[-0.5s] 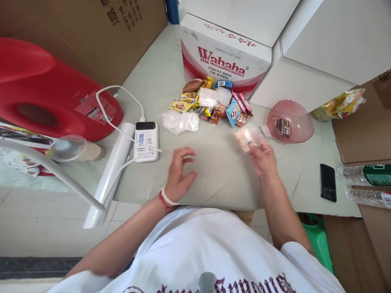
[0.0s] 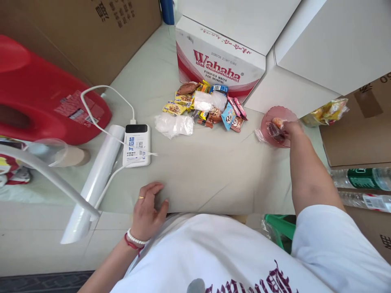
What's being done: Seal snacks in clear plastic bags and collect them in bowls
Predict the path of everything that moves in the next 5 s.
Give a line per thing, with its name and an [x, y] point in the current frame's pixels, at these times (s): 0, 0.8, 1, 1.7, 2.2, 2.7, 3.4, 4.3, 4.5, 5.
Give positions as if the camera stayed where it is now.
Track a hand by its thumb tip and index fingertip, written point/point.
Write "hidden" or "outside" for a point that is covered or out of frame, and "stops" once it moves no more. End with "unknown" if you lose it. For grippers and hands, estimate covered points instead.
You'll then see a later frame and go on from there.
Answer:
orange snack wrapped in clear plastic: [259, 135] [282, 124] stops
clear plastic bag: [260, 136] [258, 135] [248, 141] [233, 174] [223, 171] [217, 175] [220, 157] [219, 164] [224, 168] [225, 165]
left hand: [165, 199]/[165, 188] [164, 198]/[167, 192] [176, 192]/[179, 189] [230, 170]/[225, 165] [221, 164]/[216, 168] [210, 165]/[204, 169] [217, 189]/[218, 171] [194, 163]/[190, 165] [190, 170]/[204, 161] [205, 164]/[198, 174]

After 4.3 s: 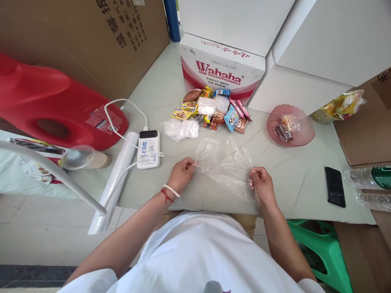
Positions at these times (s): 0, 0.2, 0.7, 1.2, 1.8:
light blue snack packet: [232, 118] [232, 118] [232, 118] [231, 119] [226, 161]
left hand: [199, 164]/[196, 166] [196, 170]/[209, 162] [210, 165]/[203, 175] [196, 181]/[206, 165] [194, 185]/[201, 160]
right hand: [251, 169]/[253, 173] [250, 169]/[251, 172] [230, 177]/[228, 173] [230, 132]/[238, 120] [230, 159]/[230, 159]

